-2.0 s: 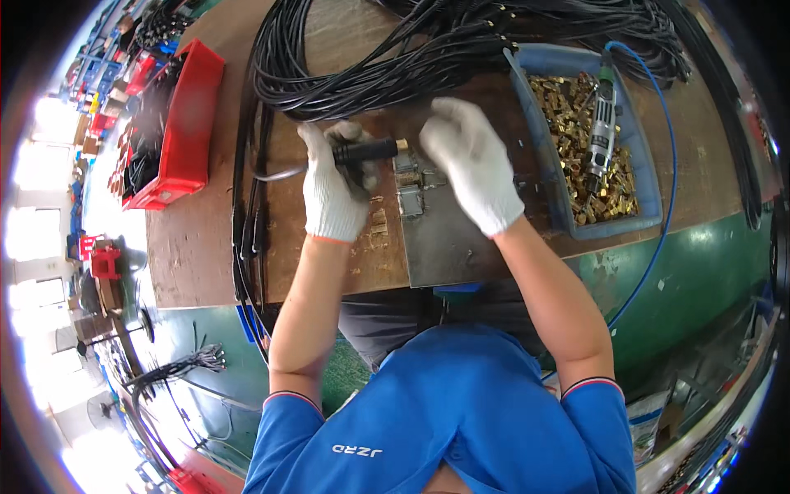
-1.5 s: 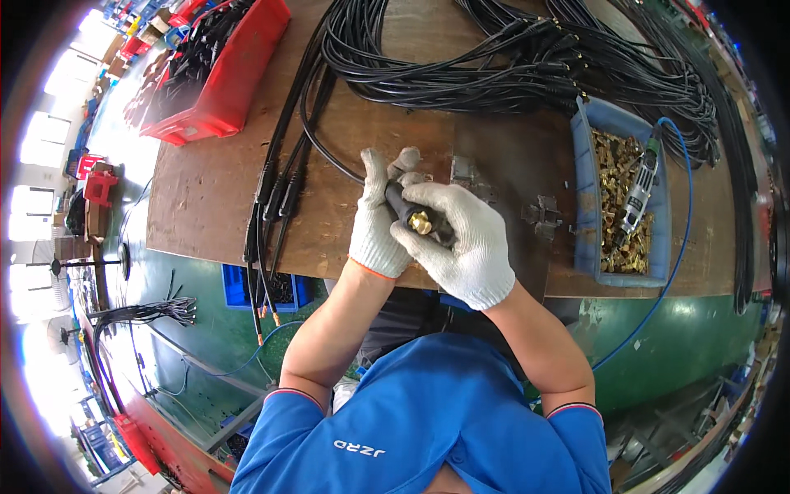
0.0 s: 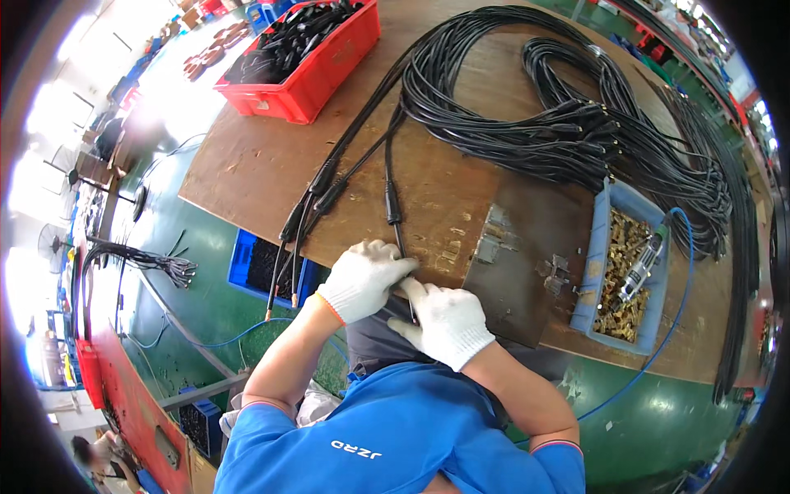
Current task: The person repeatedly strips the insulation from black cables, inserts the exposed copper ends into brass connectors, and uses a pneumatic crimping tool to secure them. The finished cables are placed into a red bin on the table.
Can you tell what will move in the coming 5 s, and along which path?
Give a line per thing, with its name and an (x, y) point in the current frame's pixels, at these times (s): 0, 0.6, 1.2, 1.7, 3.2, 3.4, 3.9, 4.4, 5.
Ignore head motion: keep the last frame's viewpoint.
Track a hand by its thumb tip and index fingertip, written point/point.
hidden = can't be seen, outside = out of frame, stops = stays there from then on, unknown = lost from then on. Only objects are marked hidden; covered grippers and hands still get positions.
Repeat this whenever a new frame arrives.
black cable with plug sleeve: (393, 204) (410, 190) (406, 195) (407, 198) (406, 197) (405, 197) (404, 193) (405, 193) (392, 193)
brass connector: hidden hidden hidden hidden (652, 312) (637, 291) (525, 236) (520, 235) (496, 243)
left hand: (389, 281)/(413, 264) (445, 256)/(471, 243) (455, 261)/(471, 254) (460, 263)/(492, 258) (463, 255)/(497, 251) (462, 250)/(497, 248) (464, 238)/(503, 226) (471, 238)/(506, 222) (472, 242)/(480, 233)
right hand: (401, 316)/(408, 290) (481, 276)/(494, 269) (627, 286)/(628, 279) (630, 311)/(634, 301) (649, 320)/(651, 303) (629, 300)/(634, 281) (542, 239)/(535, 227) (537, 239)/(531, 227) (502, 252)/(501, 238)

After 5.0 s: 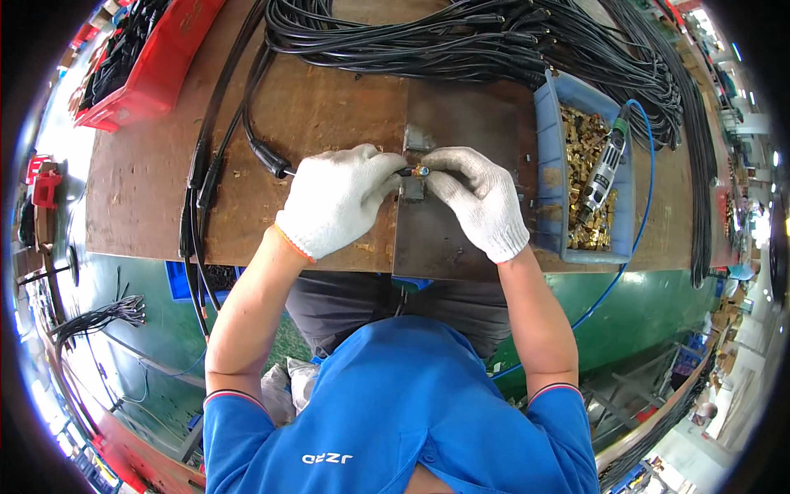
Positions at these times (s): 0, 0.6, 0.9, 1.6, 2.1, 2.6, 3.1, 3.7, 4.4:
brass connector: (421, 172) (413, 156) (413, 158) (423, 161) (425, 159) (420, 159) (423, 160) (419, 161) (411, 153)
pneumatic tool with blue hose: (606, 169) (606, 169) (606, 169) (606, 169) (626, 162) (557, 107) (517, 96) (483, 94) (643, 136)
left hand: (390, 180)/(398, 166) (390, 167)/(394, 155) (392, 164)/(397, 154) (395, 164)/(399, 154) (396, 159)/(401, 149) (394, 162)/(399, 150) (395, 160)/(399, 151) (393, 161)/(398, 153) (387, 158)/(391, 144)
right hand: (432, 181)/(426, 164) (427, 165)/(423, 151) (426, 158)/(426, 150) (586, 145)/(590, 136) (618, 160)/(635, 146) (570, 80)/(563, 49) (458, 111)/(461, 70) (398, 123)/(413, 97) (650, 95)/(641, 97)

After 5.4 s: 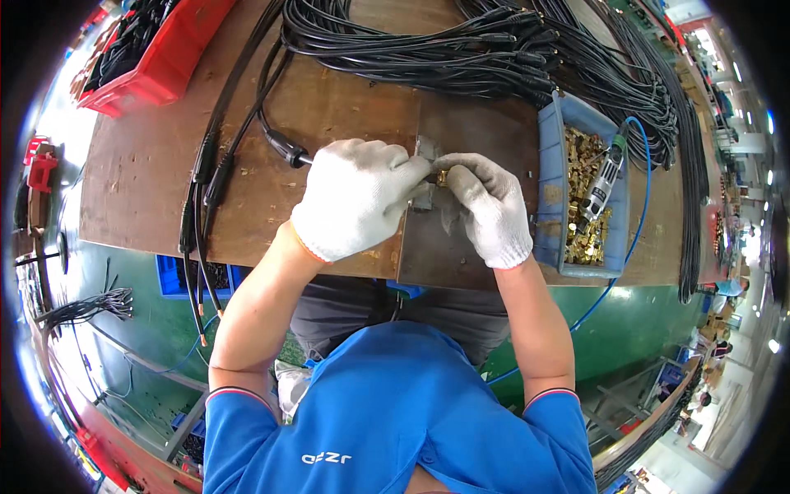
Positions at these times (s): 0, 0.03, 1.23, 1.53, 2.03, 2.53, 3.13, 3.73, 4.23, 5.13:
black cable with plug sleeve: (285, 148) (286, 148) (389, 172) (393, 176) (410, 163) (409, 86) (442, 66) (418, 119) (400, 192) hidden
brass connector: (441, 178) (441, 177) (439, 178) (429, 181) (436, 167) hidden hidden hidden (413, 209) hidden
left hand: (411, 190)/(416, 168) (411, 191)/(416, 168) (383, 198)/(388, 152) (389, 198)/(400, 157) (390, 183)/(409, 143) (374, 17)/(426, 42) (463, 85)/(466, 97) (394, 64)/(419, 104) (358, 129)/(418, 141) (235, 198)/(219, 178)
right hand: (450, 173)/(435, 170) (450, 172)/(435, 170) (449, 190)/(451, 173) (438, 193)/(440, 172) (439, 173)/(441, 156) (454, 77)/(428, 81) (477, 66)/(445, 67) (509, 112)/(497, 103) (390, 223)/(414, 181) (463, 162)/(451, 149)

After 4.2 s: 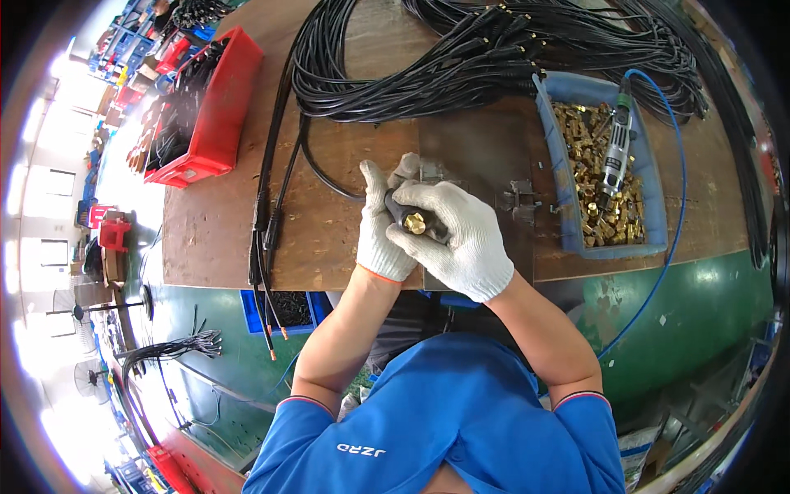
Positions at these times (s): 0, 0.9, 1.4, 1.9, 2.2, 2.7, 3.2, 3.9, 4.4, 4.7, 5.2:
black cable with plug sleeve: (273, 228) (273, 222) (326, 217) (327, 201) (313, 204) (327, 217) (324, 215) (325, 216) (325, 215) (324, 217) (319, 215)
left hand: (360, 168)/(412, 164) (289, 240)/(274, 226) (345, 230)/(316, 200) (384, 248)/(399, 229) (371, 242)/(382, 225) (413, 241)/(427, 223) (422, 233)/(438, 212) (419, 235)/(433, 215) (418, 232)/(434, 210) (422, 233)/(441, 210) (412, 228)/(435, 205)
right hand: (395, 237)/(402, 198) (457, 170)/(447, 163) (364, 303)/(379, 282) (425, 260)/(434, 250) (445, 250)/(455, 243) (577, 203)/(577, 194) (591, 196)/(594, 185) (594, 204)/(596, 192) (591, 225)/(593, 216) (595, 217)/(590, 207) (499, 193)/(490, 174)

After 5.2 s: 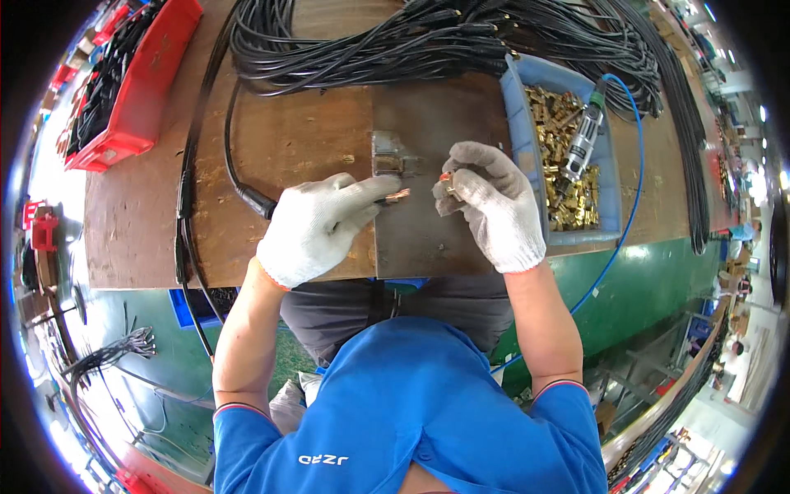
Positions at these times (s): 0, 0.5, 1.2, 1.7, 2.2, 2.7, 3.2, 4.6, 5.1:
brass connector: (448, 183) (423, 178) (402, 184) (382, 162) (387, 164) (397, 164) stops
pneumatic tool with blue hose: (583, 143) (583, 143) (583, 143) (583, 143) (583, 143) (583, 143) (593, 131) (421, 93) (428, 96)
left hand: (363, 212)/(391, 185) (370, 203)/(394, 173) (371, 199)/(381, 176) (362, 170)/(365, 159) (366, 173)/(372, 158) stops
right hand: (466, 176)/(455, 154) (437, 180)/(426, 158) (411, 192)/(402, 176) (395, 167)/(392, 152) (398, 160)/(400, 151) (425, 154)/(428, 137) (578, 143)/(604, 121) (381, 137)/(372, 88) (427, 69)/(378, 93)

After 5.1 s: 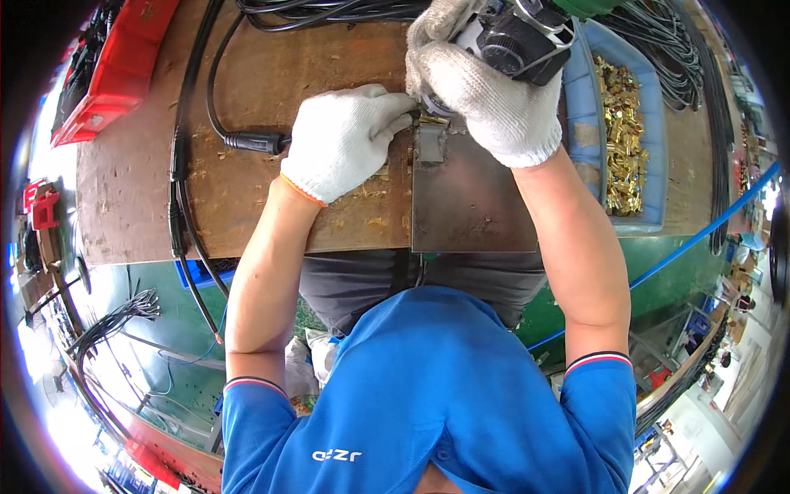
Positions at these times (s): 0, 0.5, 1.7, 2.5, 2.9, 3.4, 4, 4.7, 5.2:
black cable with plug sleeve: (254, 142) (252, 140) (259, 147) (297, 123) (349, 136) (390, 150) (416, 165) (439, 155) (426, 63)
brass connector: (432, 120) (428, 112) (459, 133) (509, 84) (492, 141) (483, 157) (460, 167) (468, 160) hidden
pneumatic tool with blue hose: (512, 40) (580, 47) (641, 128) stops
left hand: (401, 119)/(407, 107) (393, 119)/(400, 99) (427, 151)/(431, 125) (292, 138)/(292, 81) (343, 160)/(342, 104) (383, 175)/(384, 121) (407, 190)/(416, 138) (406, 177)/(430, 127) (414, 130)/(452, 66)
right hand: (503, 8)/(436, 27) (513, 6)/outside (467, 140)/(451, 124) (530, 76)/(500, 65) (497, 154)/(492, 116) (491, 180)/(497, 149) (474, 177)/(475, 151) (477, 168)/(479, 151) (473, 45)/(452, 47)

